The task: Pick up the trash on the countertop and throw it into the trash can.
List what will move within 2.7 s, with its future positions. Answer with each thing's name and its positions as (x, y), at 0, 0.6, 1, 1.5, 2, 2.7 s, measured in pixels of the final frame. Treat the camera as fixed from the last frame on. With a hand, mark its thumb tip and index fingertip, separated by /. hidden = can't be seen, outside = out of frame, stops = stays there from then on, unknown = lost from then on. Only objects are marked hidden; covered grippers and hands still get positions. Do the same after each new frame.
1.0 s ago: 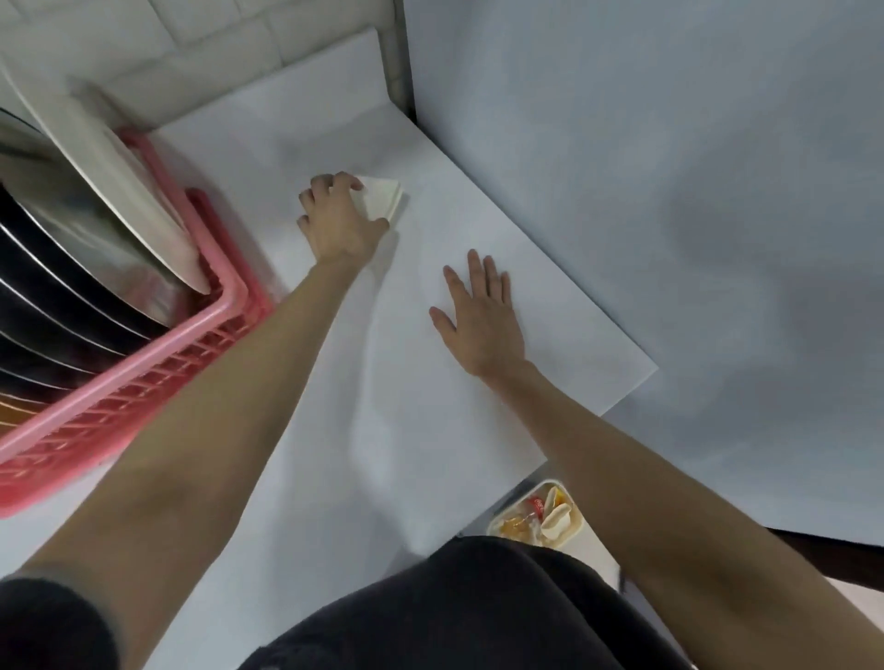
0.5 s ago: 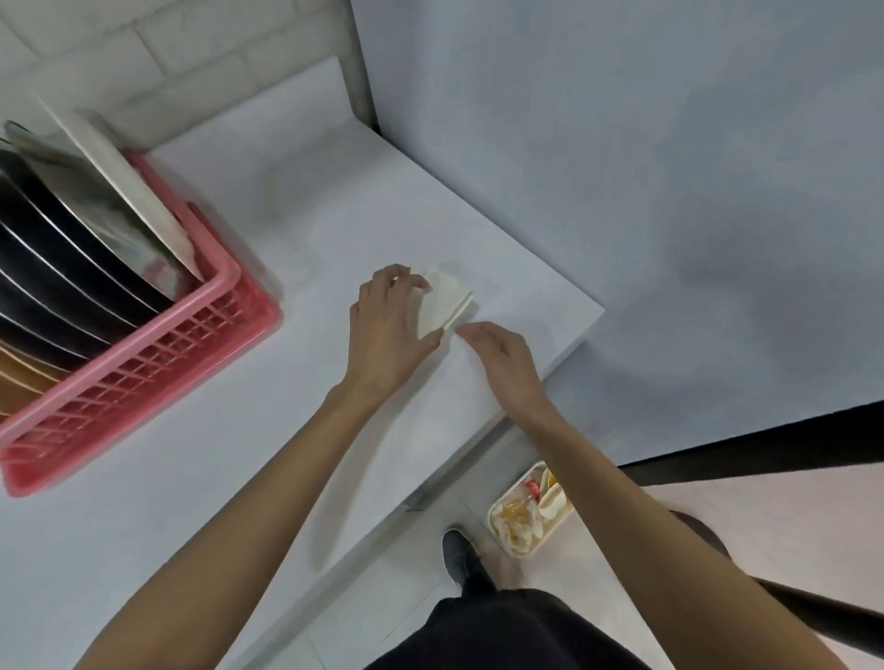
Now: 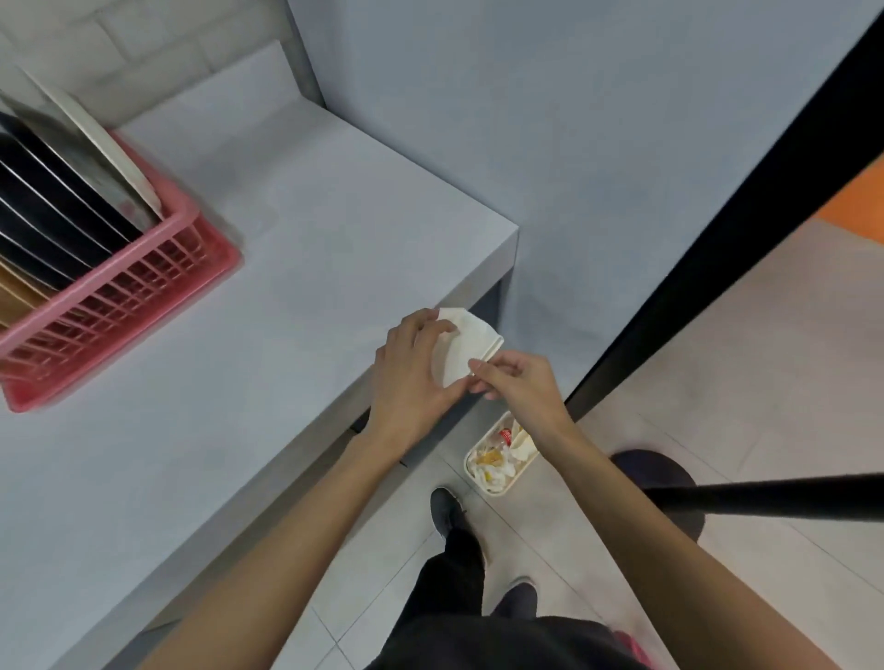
folded white paper napkin: (467, 344) (506, 472) (517, 504) (500, 477) (504, 464) (501, 463)
left hand: (480, 374)/(452, 332) (498, 507)/(487, 453) (482, 502)/(483, 471) (495, 475)/(495, 457) (498, 473)/(500, 446) (486, 488)/(495, 465)
right hand: (471, 362)/(469, 372) (519, 490)/(518, 504) (535, 519)/(538, 533) (516, 496)/(514, 493) (494, 500)/(499, 472) (490, 485)/(503, 468)

